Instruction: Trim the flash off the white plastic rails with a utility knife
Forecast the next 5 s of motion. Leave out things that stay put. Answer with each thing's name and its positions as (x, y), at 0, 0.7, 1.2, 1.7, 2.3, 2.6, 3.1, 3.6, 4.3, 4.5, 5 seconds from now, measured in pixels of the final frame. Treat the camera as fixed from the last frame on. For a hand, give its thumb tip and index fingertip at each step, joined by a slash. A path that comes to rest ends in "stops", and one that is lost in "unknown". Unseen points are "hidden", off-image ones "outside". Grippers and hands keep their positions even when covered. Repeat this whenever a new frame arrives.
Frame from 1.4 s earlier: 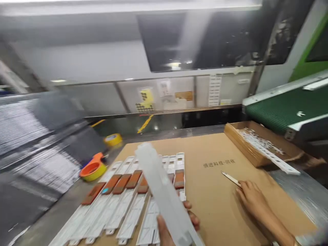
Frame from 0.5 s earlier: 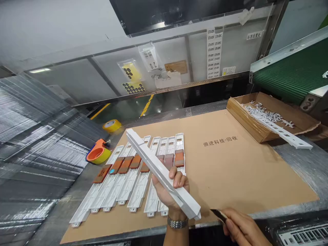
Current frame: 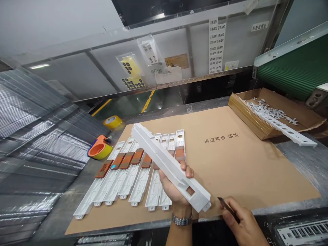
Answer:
white plastic rail: (170, 167) (172, 167) (171, 172) (172, 172) (174, 170) (176, 170) (173, 166) (156, 174) stops
utility knife: (229, 210) (232, 197) (222, 217) (219, 218) (218, 216) (219, 218) (223, 224) (232, 199) (230, 199) stops
left hand: (162, 169)/(173, 158) (166, 171)/(182, 163) (164, 172)/(169, 159) (166, 171)/(171, 159) (167, 171)/(173, 158) (168, 170)/(176, 161) (166, 168)/(177, 153) (180, 174)/(174, 166) stops
right hand: (222, 210)/(219, 215) (222, 191)/(216, 192) (220, 214)/(228, 232) (218, 215)/(228, 233) (217, 215)/(229, 233) (217, 215)/(230, 234) (224, 226)/(225, 241) (234, 207)/(228, 189) stops

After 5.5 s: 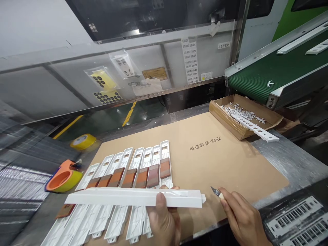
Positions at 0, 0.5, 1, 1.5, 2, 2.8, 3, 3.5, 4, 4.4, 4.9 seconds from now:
white plastic rail: (135, 197) (133, 198) (131, 200) (172, 186) (150, 176) (163, 175) (165, 175) (166, 176) (168, 175) (168, 174) (163, 175)
utility knife: (221, 195) (222, 204) (226, 197) (248, 183) (246, 189) (210, 217) (209, 217) (209, 218) (210, 218) (210, 218) (221, 212)
left hand: (159, 192)/(157, 188) (166, 192)/(159, 189) (170, 194)/(159, 191) (164, 211)/(179, 191) unknown
right hand: (224, 202)/(218, 189) (205, 212)/(206, 197) (212, 195)/(211, 207) (230, 180)/(226, 173) (226, 184)/(219, 176) (211, 215)/(219, 231) (209, 216)/(218, 233) (210, 217)/(220, 234) (210, 217)/(221, 234) (209, 219)/(220, 237) (220, 216)/(216, 225)

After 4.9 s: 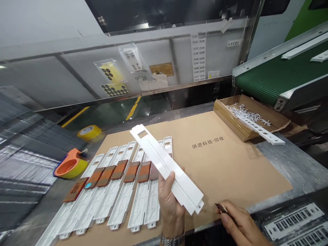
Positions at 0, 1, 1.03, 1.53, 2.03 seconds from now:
white plastic rail: (167, 169) (153, 173) (153, 173) (153, 176) (152, 175)
utility knife: (223, 210) (216, 200) stops
left hand: (176, 170)/(168, 162) (183, 174)/(158, 168) stops
right hand: (221, 214)/(217, 221) (219, 208)/(214, 196) stops

